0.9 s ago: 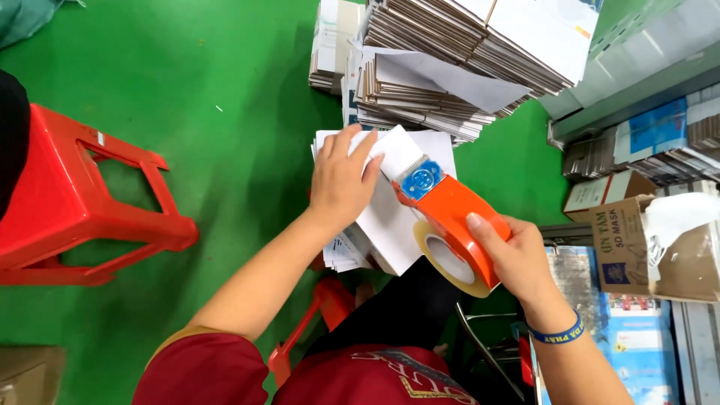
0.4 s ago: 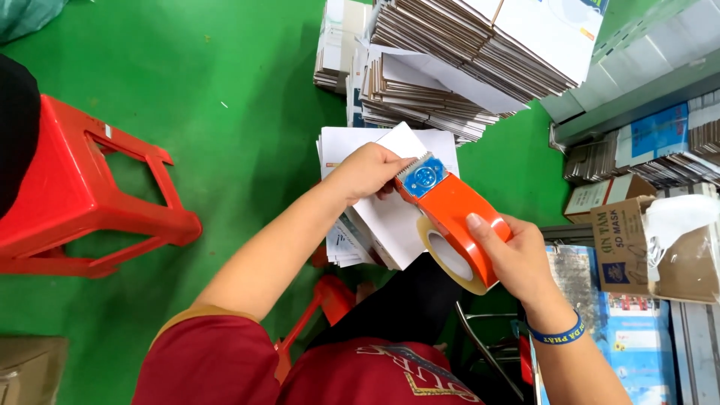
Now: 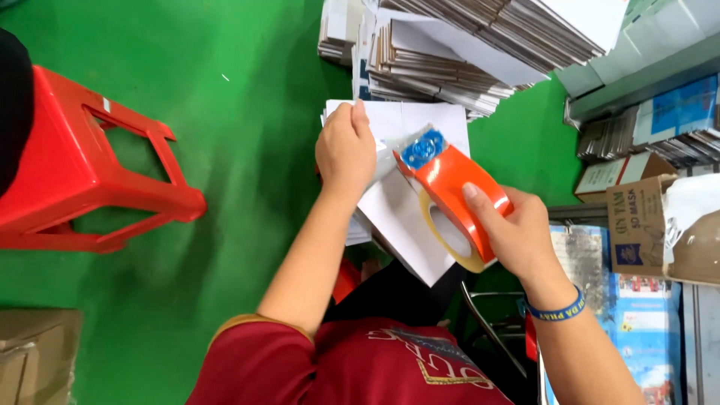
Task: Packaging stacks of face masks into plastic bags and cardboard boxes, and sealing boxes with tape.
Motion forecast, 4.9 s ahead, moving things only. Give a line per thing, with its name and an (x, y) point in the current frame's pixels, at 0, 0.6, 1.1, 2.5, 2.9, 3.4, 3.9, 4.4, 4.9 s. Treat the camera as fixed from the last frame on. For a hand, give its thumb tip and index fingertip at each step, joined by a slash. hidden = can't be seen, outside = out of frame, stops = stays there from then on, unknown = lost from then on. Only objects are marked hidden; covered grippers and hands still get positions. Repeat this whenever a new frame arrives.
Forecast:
orange tape dispenser: (452, 197) (450, 211) (447, 206) (480, 192) (408, 125) stops
white and blue cardboard box: (407, 214) (395, 203) (398, 208) (370, 208) (364, 208) (396, 191) (423, 211) (395, 208) (392, 179)
left hand: (361, 104)/(360, 121) (376, 114)/(370, 128) (367, 141)/(357, 107) (338, 196)/(329, 151) (328, 193)/(306, 151) (291, 183)/(296, 156) (385, 214)/(374, 163) (397, 294)/(402, 266) (452, 231)/(454, 196)
right hand: (471, 193)/(471, 195) (457, 189)/(459, 193) (445, 171)/(467, 195) (494, 200)/(489, 190) (464, 166)/(459, 148) (539, 175)/(501, 130) (471, 174)/(466, 141) (423, 179)/(450, 134) outside/(588, 367)

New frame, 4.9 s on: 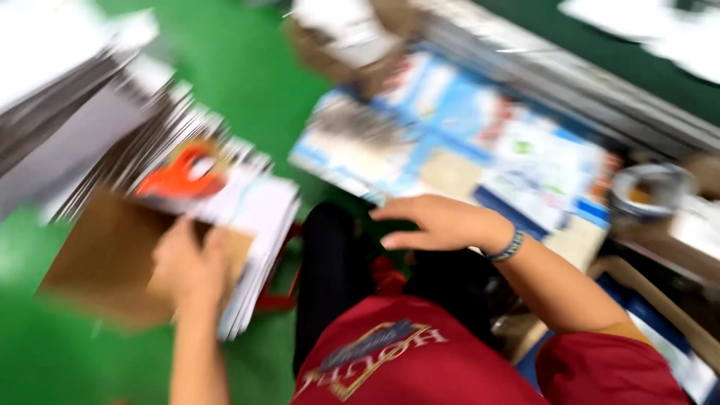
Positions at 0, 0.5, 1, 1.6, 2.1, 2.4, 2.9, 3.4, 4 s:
white and blue cardboard box: (135, 259) hidden hidden (194, 217) stops
stack of white face masks: (613, 16) (613, 16) (609, 48) (420, 201) (424, 198) (381, 168) (432, 233) (438, 233) (427, 183)
white and navy plastic mask bag: (534, 180) (534, 180) (534, 180) (534, 180) (534, 180) (500, 141) (476, 143) (476, 139) (500, 164)
left hand: (228, 230)/(197, 212) (548, 34)/(532, 13) (616, 49)/(610, 14) (425, 198)/(433, 163) (407, 201)/(415, 181) (387, 178)/(384, 169) (439, 221)/(442, 205) (445, 222)/(448, 208) (427, 170)/(435, 164)
right hand: (388, 241)/(374, 211) (647, 38)/(667, 28) (650, 61)/(683, 50) (427, 201)/(435, 174) (428, 218)/(431, 183) (471, 174)/(476, 166) (471, 178)/(474, 171) (471, 173)/(472, 163) (475, 164)/(470, 156)

